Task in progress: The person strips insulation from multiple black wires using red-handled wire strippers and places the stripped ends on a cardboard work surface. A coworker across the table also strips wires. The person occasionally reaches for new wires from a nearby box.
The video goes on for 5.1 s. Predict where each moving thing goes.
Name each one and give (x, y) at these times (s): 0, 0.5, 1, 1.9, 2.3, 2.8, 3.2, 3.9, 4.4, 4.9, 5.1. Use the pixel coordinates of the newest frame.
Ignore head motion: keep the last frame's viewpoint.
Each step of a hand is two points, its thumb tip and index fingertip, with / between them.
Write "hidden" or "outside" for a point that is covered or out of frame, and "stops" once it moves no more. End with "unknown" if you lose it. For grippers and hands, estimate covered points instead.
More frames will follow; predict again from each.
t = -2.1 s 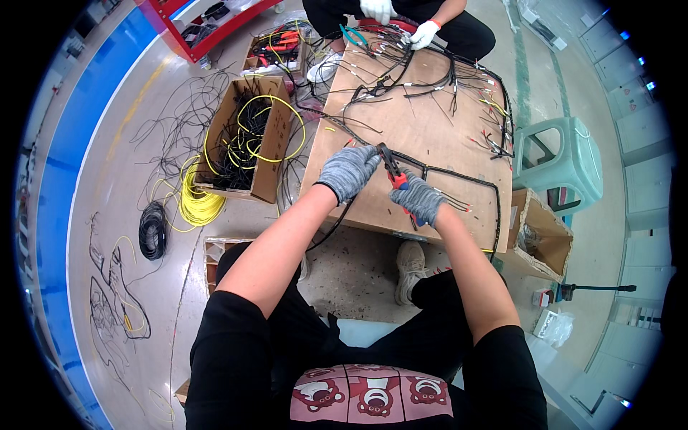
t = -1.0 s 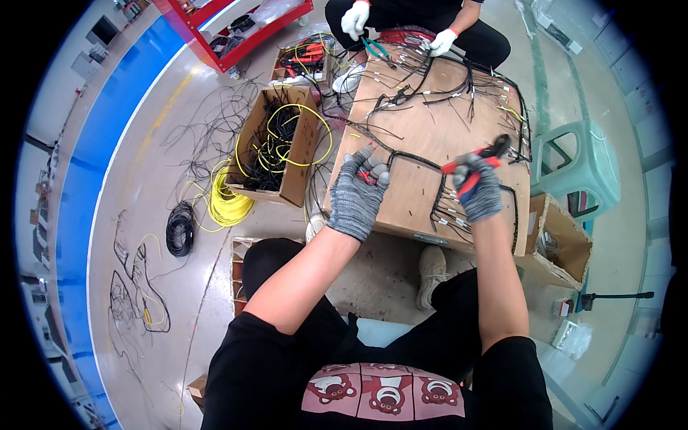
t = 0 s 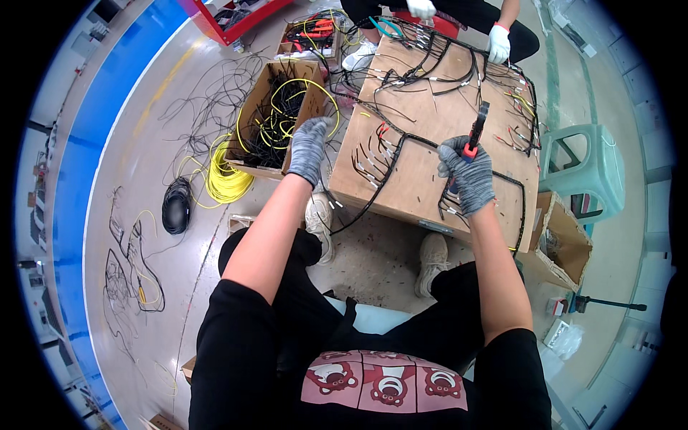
red-handled crimping pliers / wire strippers: (473, 142) (459, 146) (439, 148) (425, 152) (431, 156) (443, 152) (427, 183) (423, 184) (435, 172) (502, 159) (439, 173)
black wire harness: (447, 149) (440, 145) (466, 159) (456, 156) (456, 158) (464, 160) (455, 158) stops
left hand: (326, 122)/(330, 122) (376, 162)/(375, 159) (399, 172)/(398, 170) (408, 173)/(402, 172) (407, 171)/(400, 170) (405, 165)/(398, 163) (405, 165)/(399, 161) (406, 166)/(401, 159) (401, 160)/(396, 156) (341, 152)/(359, 152) (365, 166)/(392, 165)
right hand: (443, 149)/(447, 147) (437, 157)/(436, 154) (421, 163)/(424, 163) (414, 167)/(417, 169) (416, 168)/(421, 171) (431, 167)/(433, 151) (422, 198)/(419, 192) (424, 200)/(428, 189) (435, 180)/(438, 163) (480, 154)/(475, 149) (414, 187)/(420, 175)

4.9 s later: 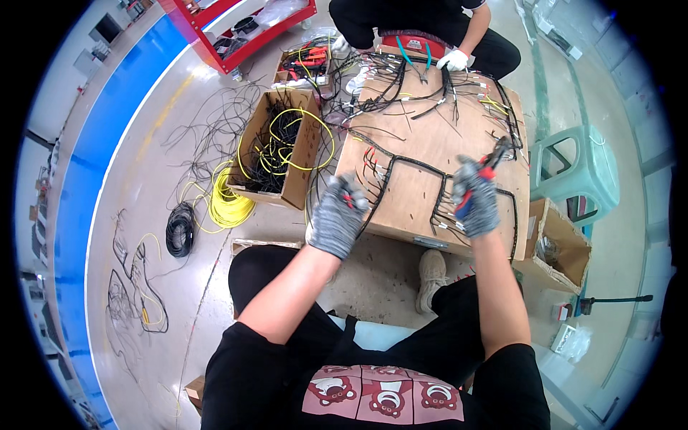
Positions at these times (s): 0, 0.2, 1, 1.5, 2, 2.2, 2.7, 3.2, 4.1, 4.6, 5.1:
red-handled crimping pliers / wire strippers: (486, 170) (427, 190) (399, 193) (410, 185) (441, 167) (438, 170) (435, 171) (424, 174) (432, 181) (417, 201) (421, 202)
black wire harness: (445, 175) (445, 175) (445, 175) (445, 175) (460, 179) (458, 179) (455, 178) (452, 178) (447, 175) stops
left hand: (334, 175)/(351, 174) (358, 187)/(383, 184) (384, 199)/(391, 190) (370, 196)/(377, 191) (380, 189)/(379, 186) (395, 196)/(392, 193) (399, 198)/(397, 196) (400, 198)/(398, 195) (394, 189)/(393, 190) stops
right hand: (464, 168)/(460, 163) (405, 204)/(409, 193) (387, 214)/(393, 192) (391, 204)/(397, 200) (420, 182)/(422, 181) (418, 182)/(420, 181) (416, 184)/(418, 184) (409, 192)/(412, 192) (426, 198)/(433, 180) (417, 220)/(419, 214) (421, 219)/(423, 207)

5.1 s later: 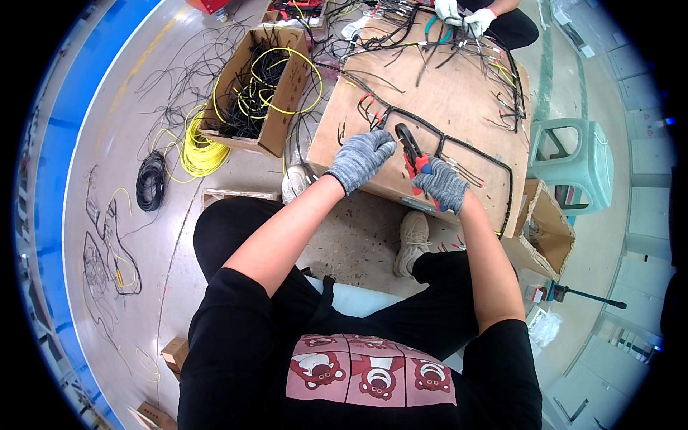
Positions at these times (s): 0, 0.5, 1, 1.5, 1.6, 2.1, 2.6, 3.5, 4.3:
red-handled crimping pliers / wire strippers: (416, 160) (415, 162) (411, 159) (470, 135) (449, 140) (394, 150) (390, 149) (449, 134) (433, 144)
left hand: (393, 145)/(387, 140) (393, 146)/(387, 140) (390, 143)/(384, 137) (346, 133)/(366, 130) (343, 135)/(372, 130) (380, 162)/(384, 146) (360, 156)/(362, 146) (344, 141)/(341, 136) (380, 159)/(378, 154)
right hand: (415, 180)/(416, 166) (414, 182)/(417, 167) (411, 172)/(417, 157) (451, 136)/(448, 139) (422, 151)/(420, 147) (381, 169)/(393, 160) (381, 165)/(392, 154) (437, 137)/(433, 132) (416, 152)/(414, 147)

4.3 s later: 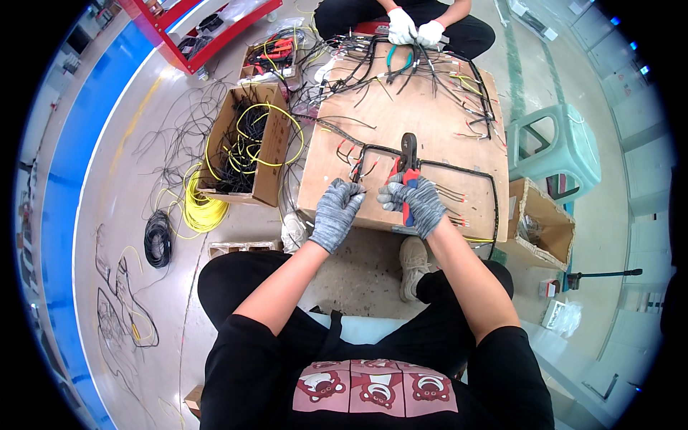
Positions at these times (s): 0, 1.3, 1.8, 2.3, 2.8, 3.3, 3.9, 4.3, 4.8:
red-handled crimping pliers / wire strippers: (407, 172) (392, 177) (403, 206) (395, 225) (401, 212) (401, 203) (407, 157) (397, 156) (396, 161)
left hand: (362, 195)/(360, 191) (357, 189)/(355, 186) (356, 204)/(353, 192) (374, 236)/(372, 225) (371, 221)/(371, 216) (372, 223)/(366, 214) (337, 182)/(331, 176) (353, 194)/(351, 189) (365, 196)/(363, 190)
right hand: (393, 183)/(392, 178) (376, 187)/(377, 184) (385, 217)/(382, 207) (373, 241)/(369, 223) (380, 221)/(380, 215) (380, 218)/(384, 209) (385, 179)/(395, 170) (381, 182)/(388, 173) (383, 185)/(390, 173)

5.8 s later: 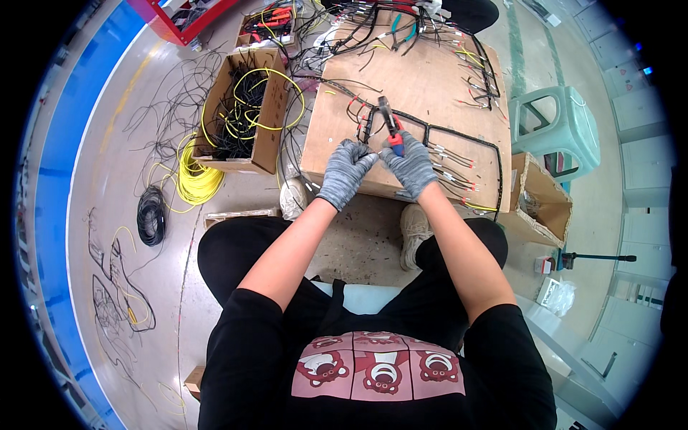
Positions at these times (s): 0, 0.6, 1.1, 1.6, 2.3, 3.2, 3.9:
red-handled crimping pliers / wire strippers: (392, 131) (401, 139) (393, 170) (391, 172) (394, 174) stops
right hand: (384, 149)/(391, 142) (393, 162)/(394, 139) (388, 184)/(392, 183) (388, 190)/(394, 183) (392, 192)/(399, 185) stops

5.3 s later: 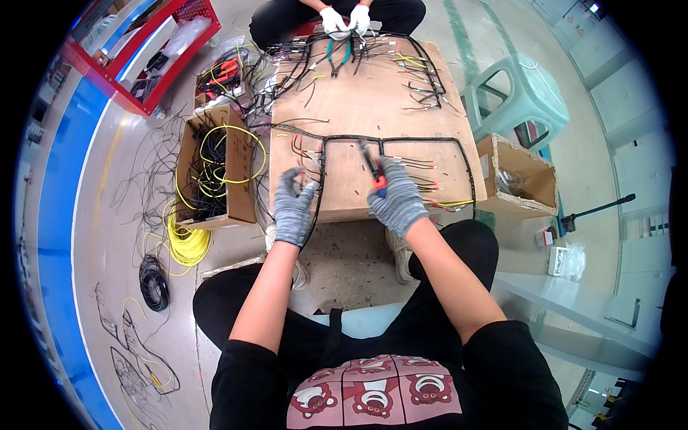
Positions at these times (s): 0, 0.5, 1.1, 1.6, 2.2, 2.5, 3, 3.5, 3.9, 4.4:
red-handled crimping pliers / wire strippers: (377, 177) (340, 212) (335, 203) (372, 145) (359, 155) (354, 156) (350, 160) (346, 164) (354, 166) (351, 183)
left hand: (312, 182)/(299, 170) (310, 219)/(320, 211) (326, 214)/(325, 205) (283, 191)/(279, 184) (319, 186)/(316, 183) (328, 189)/(325, 187) (331, 190)/(327, 189) (332, 191)/(329, 189) (323, 187)/(320, 187) (319, 183)/(317, 184)
right hand: (374, 187)/(379, 171) (331, 232)/(340, 216) (341, 218)/(345, 202) (351, 170)/(360, 165) (346, 177)/(347, 172) (346, 179)/(346, 173) (345, 182)/(345, 179) (341, 187)/(342, 182) (355, 182)/(359, 166) (346, 201)/(348, 193)

